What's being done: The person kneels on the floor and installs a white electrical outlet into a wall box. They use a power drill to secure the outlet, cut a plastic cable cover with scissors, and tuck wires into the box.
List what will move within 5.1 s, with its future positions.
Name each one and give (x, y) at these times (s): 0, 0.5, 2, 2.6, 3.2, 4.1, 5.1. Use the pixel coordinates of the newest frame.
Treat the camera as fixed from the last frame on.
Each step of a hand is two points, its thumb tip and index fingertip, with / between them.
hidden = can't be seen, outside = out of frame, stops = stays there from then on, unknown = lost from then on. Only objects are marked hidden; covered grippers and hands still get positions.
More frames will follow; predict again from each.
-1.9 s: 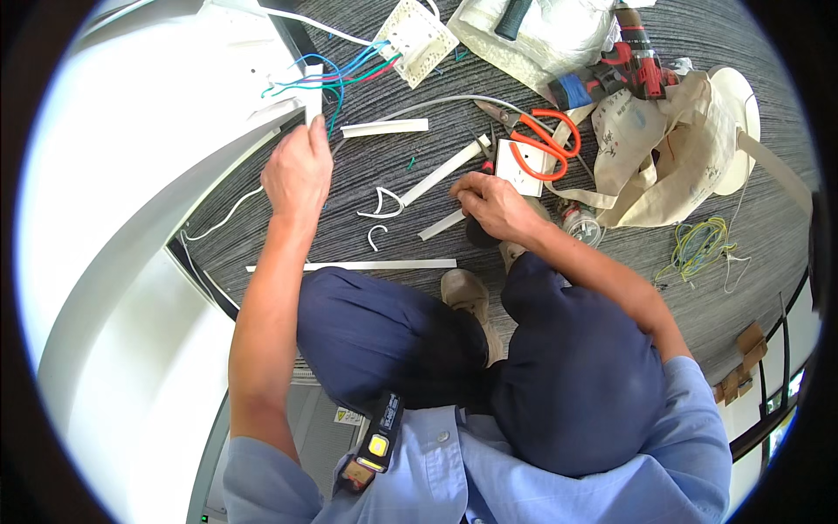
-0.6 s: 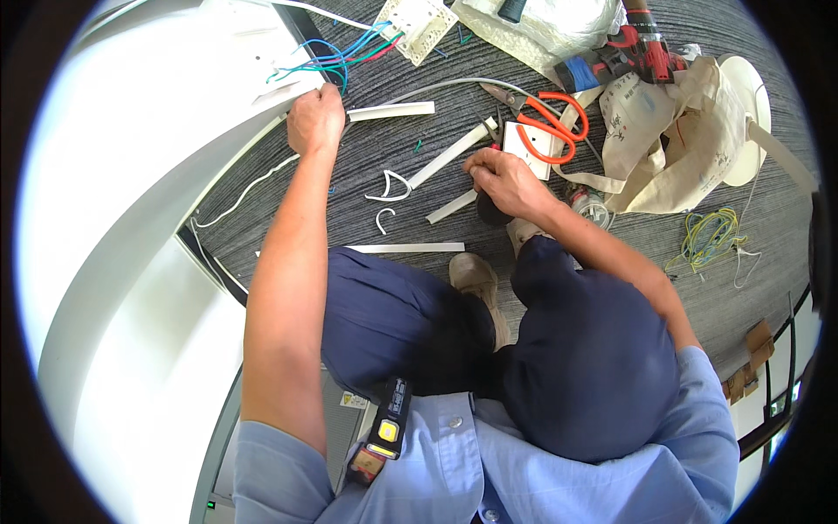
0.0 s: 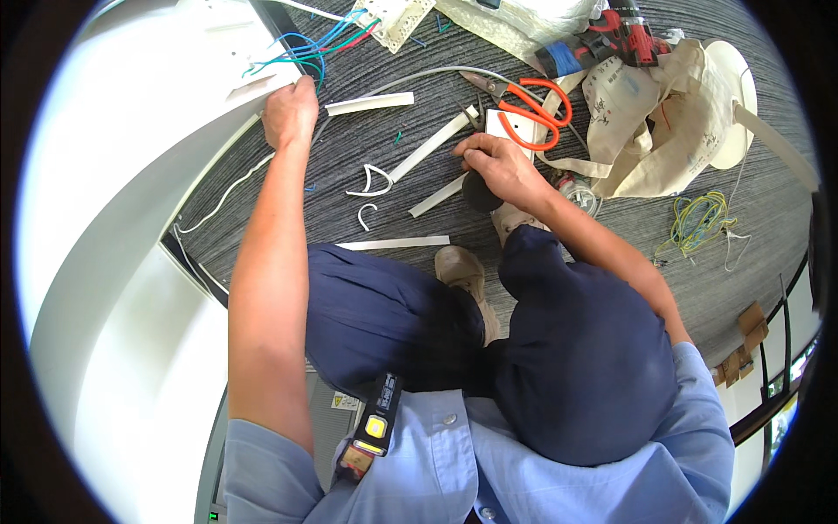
short white cable cover strip: (255, 88) (238, 87) hidden hidden (302, 96) (385, 116) (357, 182)
round black lid: (481, 191) (494, 186) (631, 199) (632, 193) (633, 194) hidden hidden
left hand: (305, 80)/(301, 88) (297, 73)/(290, 81) (310, 70)/(305, 82) (313, 77)/(312, 89) (308, 127)/(310, 142) (382, 116)/(376, 104) (359, 187)/(358, 164)
right hand: (469, 152)/(457, 154) (491, 148)/(475, 148) (653, 183)/(658, 174) (658, 173)/(654, 172) (664, 181)/(657, 184) (694, 166)/(690, 159) (392, 128)/(407, 152)

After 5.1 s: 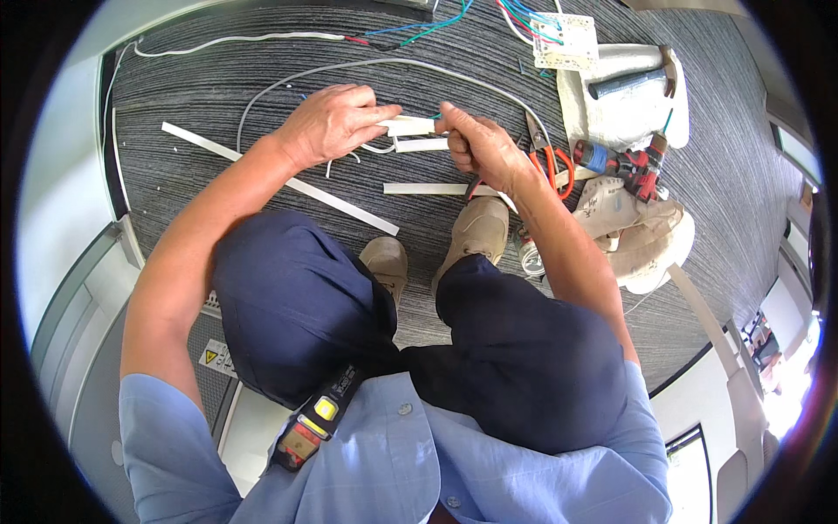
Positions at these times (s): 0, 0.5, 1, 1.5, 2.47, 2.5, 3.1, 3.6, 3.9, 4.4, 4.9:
short white cable cover strip: (390, 124) (364, 160) (354, 157) stops
short white cable cover strip: (416, 126) (424, 123) (408, 26) (394, 6) (397, 3) (397, 3) (398, 3) outside hidden hidden hidden
left hand: (379, 130)/(394, 109) (364, 159)/(369, 140) (404, 15)/(414, 27) (381, 6)/(385, 5) outside outside outside outside outside outside outside
right hand: (453, 107)/(436, 133) (438, 122)/(443, 120) (434, 43)/(451, 45) (475, 94)/(472, 105) (472, 113)/(470, 123) (472, 113)/(469, 123) (479, 123)/(479, 132) (482, 122)/(481, 130) (470, 137)/(469, 144) (438, 159)/(429, 163) (452, 149)/(445, 155)

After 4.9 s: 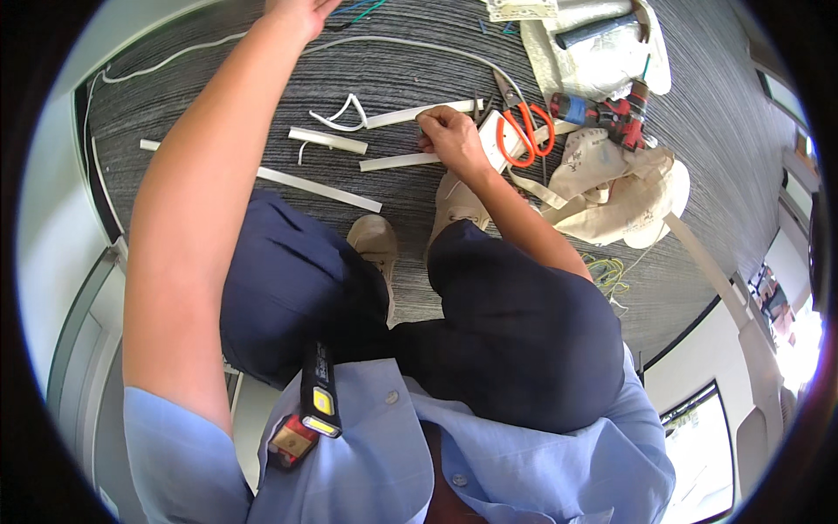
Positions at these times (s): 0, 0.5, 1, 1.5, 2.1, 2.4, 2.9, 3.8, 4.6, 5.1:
red and black cordless drill: (618, 115) (618, 115) (618, 115) (610, 112) (632, 130) (688, 224) (551, 165) (474, 176) (433, 161) (446, 158)
small dark screw: hidden hidden (519, 106) (553, 107) (496, 47) (465, 20) outside hidden (455, 9) (470, 17)
left hand: outside outside (478, 74)/(503, 89) (548, 97)/(549, 102) (544, 40)/(547, 53) (539, 11)/(542, 25) outside outside outside outside
right hand: (423, 118)/(418, 125) (449, 100)/(438, 89) (523, 114)/(543, 80) (612, 100)/(600, 107) (651, 134)/(648, 122) (668, 236)/(673, 193) (501, 193)/(513, 160) (468, 194)/(492, 114) (411, 189)/(437, 116) (421, 190)/(451, 119)

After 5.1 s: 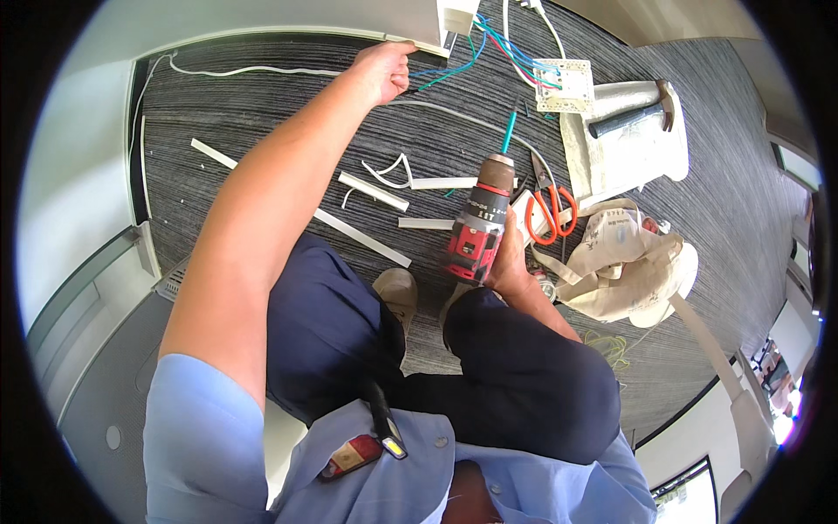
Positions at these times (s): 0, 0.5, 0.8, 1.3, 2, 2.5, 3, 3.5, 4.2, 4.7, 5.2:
red and black cordless drill: (481, 229) (492, 225) (493, 224) (480, 216) (435, 172) (423, 164) stops
small dark screw: (519, 101) (532, 102) (531, 100) (514, 95) (443, 62) (431, 60) stops
left hand: (413, 45)/(415, 47) (417, 41)/(417, 42) (418, 43)/(419, 43) (416, 42)/(417, 44) (413, 41)/(411, 45) (413, 40)/(415, 46) (411, 40)/(415, 46) (412, 40)/(412, 46) (414, 40)/(418, 44) (413, 40)/(417, 46) (395, 36)/(395, 42)
right hand: (452, 254)/(489, 194) (462, 242)/(491, 199) (462, 238)/(490, 197) (463, 227)/(485, 187) (454, 191)/(455, 144) (445, 181)/(445, 139) (443, 179)/(443, 139) (441, 175)/(444, 133) stops

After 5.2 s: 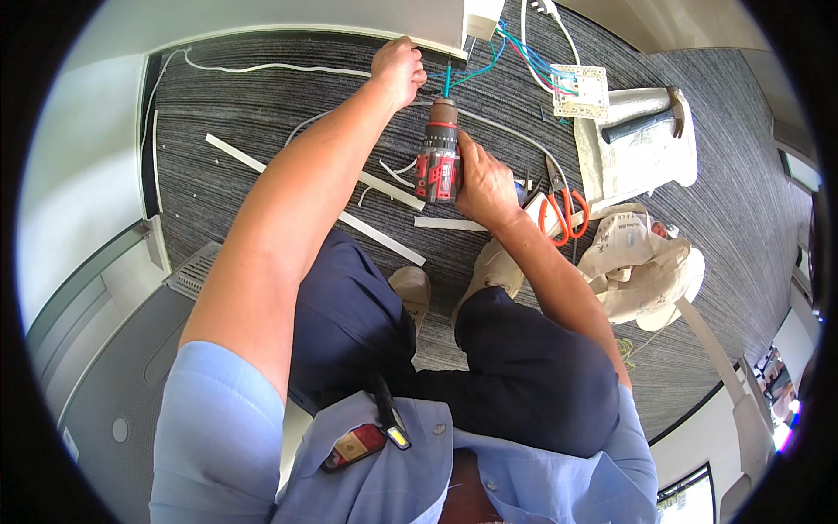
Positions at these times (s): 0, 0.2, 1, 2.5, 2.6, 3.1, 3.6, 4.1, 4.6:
red and black cordless drill: (440, 160) (441, 157) (442, 157) (417, 152) (416, 151) (416, 150) (416, 151) (416, 152) (426, 166)
right hand: (459, 176)/(462, 132) (460, 176)/(462, 133) (460, 178)/(461, 132) (436, 176)/(447, 132) stops

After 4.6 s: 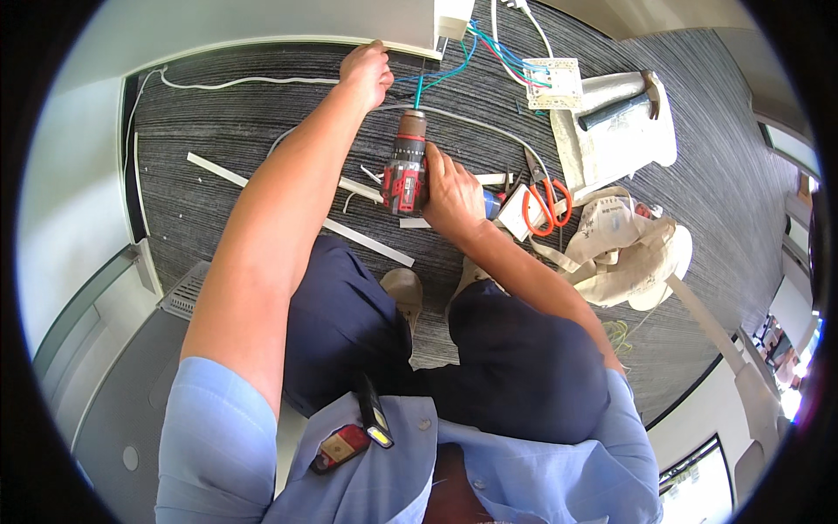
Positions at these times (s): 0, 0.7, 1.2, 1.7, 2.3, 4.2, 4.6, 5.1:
red and black cordless drill: (407, 170) (492, 206) (474, 202) (475, 211) stops
orange-handled scissors: (543, 195) (543, 195) (543, 195) (546, 186) (560, 215) (496, 193) (514, 193) (514, 195)
short white cable cover strip: (409, 48) (398, 47) (394, 55) (461, 130) (505, 156) (475, 105) (493, 106) (488, 100)
small dark screw: (424, 65) (531, 130) (511, 128) hidden hidden hidden hidden hidden
left hand: (386, 45)/(383, 47) (375, 37)/(373, 45) (372, 44)/(372, 52) (470, 102)/(463, 122) (503, 87)/(517, 121) (459, 78)/(441, 106) (484, 80)/(459, 113) (521, 109)/(518, 124)
right hand: (429, 187)/(432, 143) (505, 235)/(519, 201) (491, 236)/(500, 192) (537, 209)/(547, 192) (563, 220)/(578, 199) (465, 190)/(499, 162) (478, 185)/(513, 160) (484, 181)/(499, 164)

